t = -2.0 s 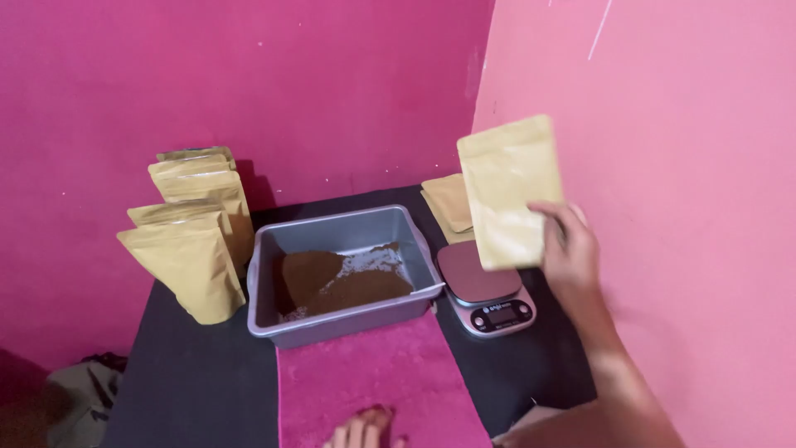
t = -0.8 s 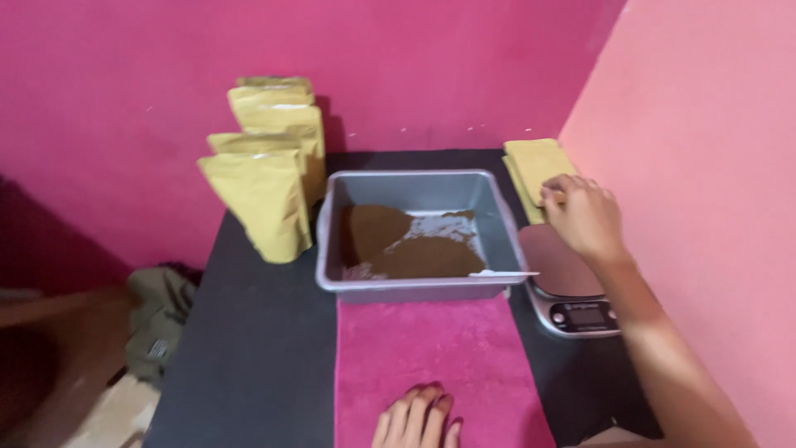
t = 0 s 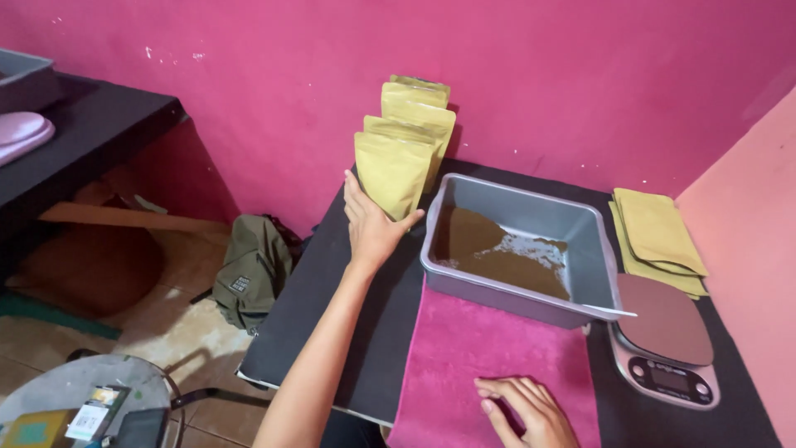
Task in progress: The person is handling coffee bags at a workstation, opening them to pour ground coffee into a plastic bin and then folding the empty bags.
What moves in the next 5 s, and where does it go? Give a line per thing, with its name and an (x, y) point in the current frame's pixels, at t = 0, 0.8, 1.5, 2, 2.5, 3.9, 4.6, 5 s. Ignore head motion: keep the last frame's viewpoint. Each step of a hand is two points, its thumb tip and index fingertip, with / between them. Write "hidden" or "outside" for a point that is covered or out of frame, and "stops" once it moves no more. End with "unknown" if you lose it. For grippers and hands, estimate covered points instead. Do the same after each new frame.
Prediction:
yellow kraft coffee pouch: (392, 174) (408, 360) (424, 373) (387, 351) (398, 345) (464, 397) (557, 356) (573, 247)
left hand: (424, 211)/(345, 172) (366, 393)/(409, 308) (475, 388)/(421, 373) (457, 404)/(437, 404) (442, 390)/(440, 382) (479, 431)/(451, 357) (581, 432)/(543, 319) (438, 228)/(440, 234)
right hand: (485, 403)/(478, 385) (458, 364)/(443, 332) (464, 371)/(448, 355) (455, 391)/(460, 402) (475, 382)/(454, 368) (518, 432)/(505, 424) (541, 435)/(585, 382) (609, 304)/(630, 251)

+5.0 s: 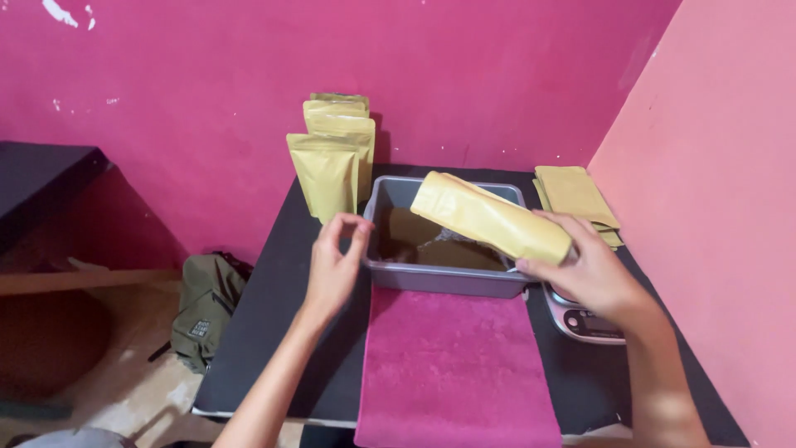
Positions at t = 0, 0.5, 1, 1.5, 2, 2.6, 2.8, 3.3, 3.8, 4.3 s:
yellow kraft coffee pouch: (490, 221) (479, 198) (482, 196) (484, 180) (467, 165) stops
left hand: (364, 224)/(369, 230) (363, 228)/(370, 222) (363, 226)/(373, 222) (365, 227)/(375, 223) (364, 227)/(373, 224) (477, 215)/(456, 134) (478, 190)/(465, 144) (485, 190)/(466, 142) (479, 192)/(465, 141) (472, 185)/(458, 147)
right hand: (522, 264)/(533, 216) (498, 221)/(512, 178) (492, 213)/(509, 166) (478, 189)/(480, 135) (454, 179)/(477, 118) (438, 196)/(456, 118) (444, 200)/(467, 126) (438, 179)/(484, 95) (442, 177)/(462, 112) (446, 165)/(463, 103)

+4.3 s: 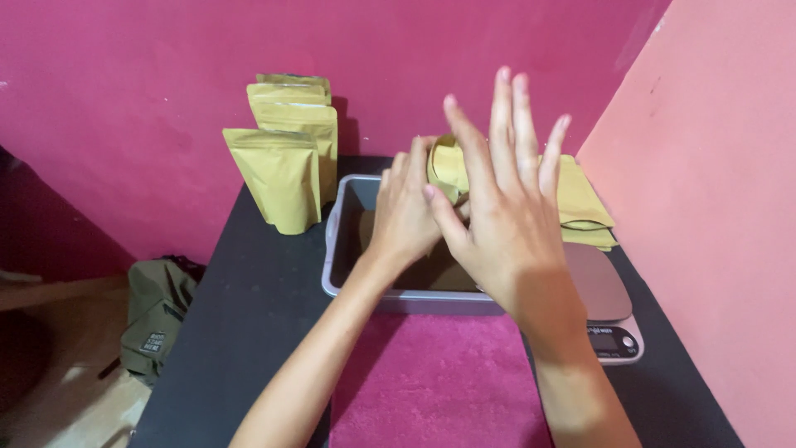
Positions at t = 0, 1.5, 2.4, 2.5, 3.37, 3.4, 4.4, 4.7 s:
yellow kraft coffee pouch: (448, 172) (467, 183) (466, 184) (468, 186) (457, 176) (448, 171) (466, 186) (445, 184)
left hand: (458, 197)/(440, 149) (473, 229)/(500, 148) (474, 219)/(452, 192) (448, 218)/(448, 191) (424, 236)/(463, 178) (424, 234)/(463, 178) (423, 197)/(428, 190) (404, 184)/(376, 179)
right hand: (426, 181)/(447, 97) (488, 176)/(483, 139) (493, 184)/(484, 160) (482, 186)/(482, 159) (465, 199)/(457, 156) (464, 201)/(453, 159) (470, 192)/(459, 183) (478, 182)/(479, 115)

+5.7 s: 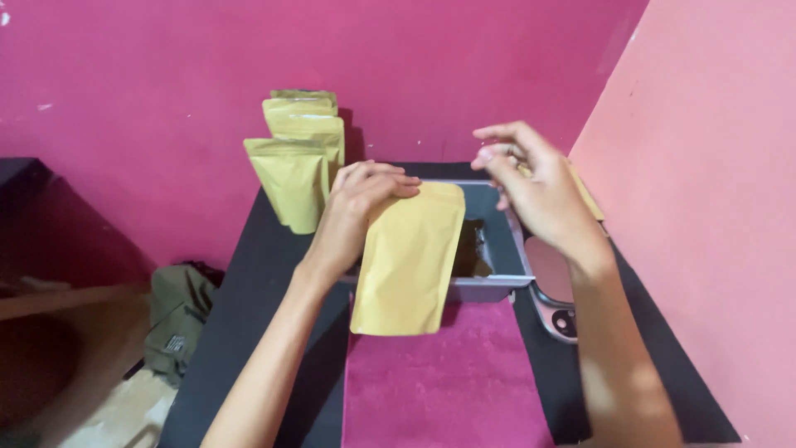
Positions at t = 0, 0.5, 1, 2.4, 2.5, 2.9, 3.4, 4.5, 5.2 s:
yellow kraft coffee pouch: (409, 259) (415, 362) (421, 407) outside outside outside outside outside outside
left hand: (401, 200)/(416, 192) (347, 337)/(329, 298) (399, 389)/(385, 427) (405, 406)/(402, 418) (406, 408)/(408, 417) (400, 398)/(398, 419) (390, 386)/(362, 420) (381, 394)/(396, 396) (408, 410)/(404, 407)
right hand: (486, 154)/(474, 138) (445, 313)/(439, 286) (426, 383)/(441, 345) (410, 403)/(405, 385) (412, 403)/(406, 388) (415, 398)/(410, 385) (423, 389)/(413, 382) (442, 378)/(443, 406) (414, 403)/(413, 390)

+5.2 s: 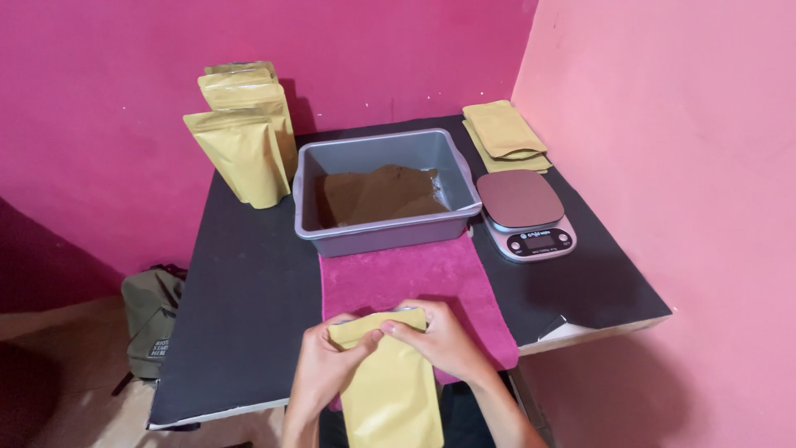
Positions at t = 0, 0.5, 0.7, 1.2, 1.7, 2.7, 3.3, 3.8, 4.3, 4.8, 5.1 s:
yellow kraft coffee pouch: (388, 383) (429, 314) (574, 184) (504, 120) (497, 123) stops
yellow kraft coffee pouch: (244, 158) (244, 158) (244, 158) (244, 158) (244, 158) (244, 158) (194, 272) (287, 306) (299, 319) (309, 331) (315, 328)
left hand: (380, 334)/(377, 333) (299, 306)/(324, 294) (329, 307)/(337, 298) (350, 312)/(344, 301) (354, 308)/(358, 304) (197, 163)/(187, 149) (183, 311)/(184, 305) (283, 369)/(276, 370) (296, 310)/(262, 348) (319, 331)/(268, 360) (320, 331)/(279, 361)
right hand: (384, 326)/(383, 318) (484, 344)/(473, 333) (622, 233)/(620, 221) (533, 124)/(533, 115) (513, 157)/(499, 146) (391, 342)/(380, 323) (343, 341)/(329, 336) (294, 261)/(312, 284) (316, 300)/(310, 266) (321, 309)/(302, 301) (329, 307)/(308, 285)

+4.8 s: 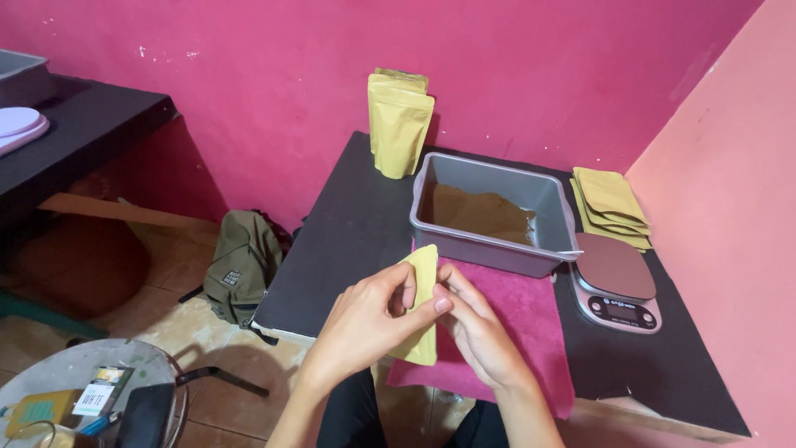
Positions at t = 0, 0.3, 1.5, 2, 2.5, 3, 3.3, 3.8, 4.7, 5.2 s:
yellow kraft coffee pouch: (419, 302) (421, 303) (415, 302) (429, 319) (422, 310) (422, 315) (425, 304) (435, 313) (573, 192) (567, 187)
left hand: (447, 301)/(397, 308) (444, 302)/(403, 312) (439, 309)/(423, 318) (470, 403)/(432, 284) (446, 329)/(416, 268) (447, 342)/(409, 283) (444, 330)/(412, 275) (456, 307)/(448, 270) (432, 198)/(429, 186) (427, 199)/(428, 191)
right hand: (436, 288)/(419, 277) (440, 290)/(422, 267) (442, 304)/(439, 279) (463, 302)/(455, 283) (439, 330)/(456, 303) (437, 343)/(446, 313) (455, 341)/(475, 301) (464, 384)/(480, 335) (598, 200)/(619, 177) (578, 191)/(593, 153)

